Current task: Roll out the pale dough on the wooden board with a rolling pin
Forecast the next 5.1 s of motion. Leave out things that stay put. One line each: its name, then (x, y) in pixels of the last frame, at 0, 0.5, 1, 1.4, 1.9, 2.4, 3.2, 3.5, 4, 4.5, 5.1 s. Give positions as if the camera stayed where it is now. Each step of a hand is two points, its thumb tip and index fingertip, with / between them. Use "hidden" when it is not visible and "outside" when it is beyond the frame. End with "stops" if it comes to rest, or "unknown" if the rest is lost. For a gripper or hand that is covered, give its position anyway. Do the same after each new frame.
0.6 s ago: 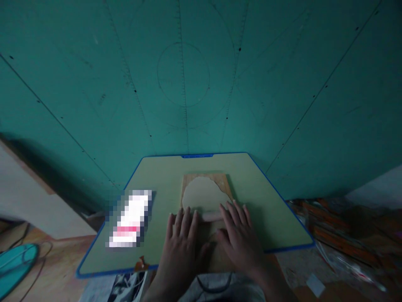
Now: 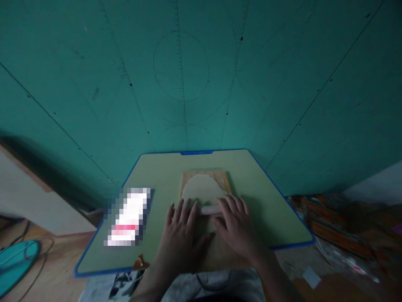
left hand: (208, 233)/(198, 204) (202, 232)/(198, 206) (188, 226)/(198, 207) (194, 235)/(198, 208) (192, 233)/(198, 210) (191, 235)/(198, 207) (181, 242)/(185, 240) (189, 242)/(193, 241) (191, 244)/(192, 249) (162, 246)/(167, 250) (135, 266)/(126, 266)
right hand: (216, 215)/(216, 201) (210, 227)/(216, 203) (211, 226)/(216, 203) (212, 225)/(216, 203) (212, 224)/(215, 203) (212, 223)/(216, 200) (212, 222)/(215, 203) stops

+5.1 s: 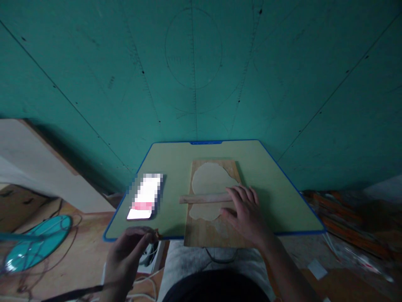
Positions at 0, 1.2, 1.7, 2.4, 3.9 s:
left hand: (153, 236)/(145, 236) (131, 241)/(131, 245) (132, 235)/(139, 231) (127, 247)/(127, 246) (123, 269)/(132, 269)

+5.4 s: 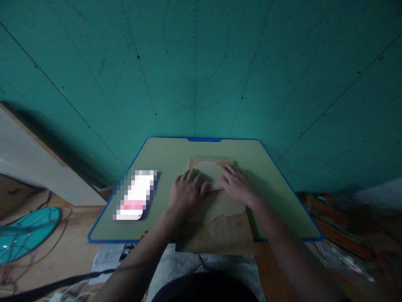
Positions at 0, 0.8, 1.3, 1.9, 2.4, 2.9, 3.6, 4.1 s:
right hand: (221, 176)/(218, 169) (220, 171)/(215, 166) (219, 171)/(214, 165) (218, 169)/(214, 164) (218, 171)/(214, 163) (216, 169)/(213, 162) (219, 159)/(220, 161) (222, 162)/(220, 164)

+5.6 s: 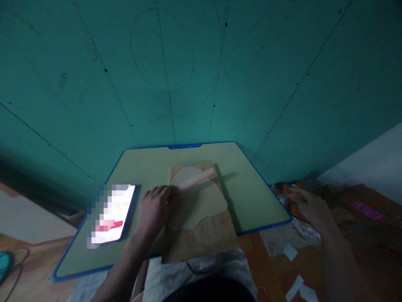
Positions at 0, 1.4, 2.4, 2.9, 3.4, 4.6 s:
wooden rolling pin: (187, 184) (198, 202) (197, 203) (197, 203) (195, 201) (194, 185)
left hand: (176, 194)/(177, 191) (182, 208)/(185, 201) (182, 207)/(184, 200) (182, 207)/(184, 200) (185, 206)/(187, 199) (187, 177)/(180, 173)

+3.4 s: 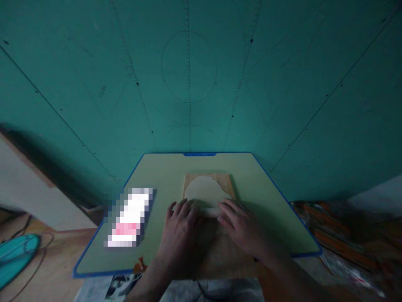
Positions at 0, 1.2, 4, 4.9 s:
wooden rolling pin: (208, 212) (207, 194) (254, 197) (254, 198)
left hand: (198, 216)/(200, 209) (200, 186)/(194, 181) (170, 268)/(171, 249) (182, 232)/(180, 233)
right hand: (220, 215)/(215, 206) (215, 183)/(212, 179) (243, 217)/(245, 216) (244, 216)/(243, 214)

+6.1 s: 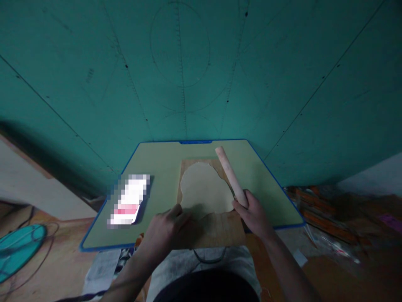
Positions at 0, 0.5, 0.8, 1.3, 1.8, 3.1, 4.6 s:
wooden rolling pin: (232, 180) (223, 188) (210, 198) (209, 205) (208, 206) (196, 204) (201, 211)
left hand: (186, 219)/(188, 223) (169, 205)/(173, 201) (186, 201)/(186, 185) (189, 218)/(194, 200) (193, 226)/(191, 201) (177, 225)/(176, 200) (188, 227)/(185, 205)
right hand: (233, 200)/(236, 202) (233, 200)/(236, 198) (226, 201)/(223, 195) (230, 195)/(225, 182) (230, 197)/(223, 183) (215, 198)/(209, 189) (212, 230)/(212, 201)

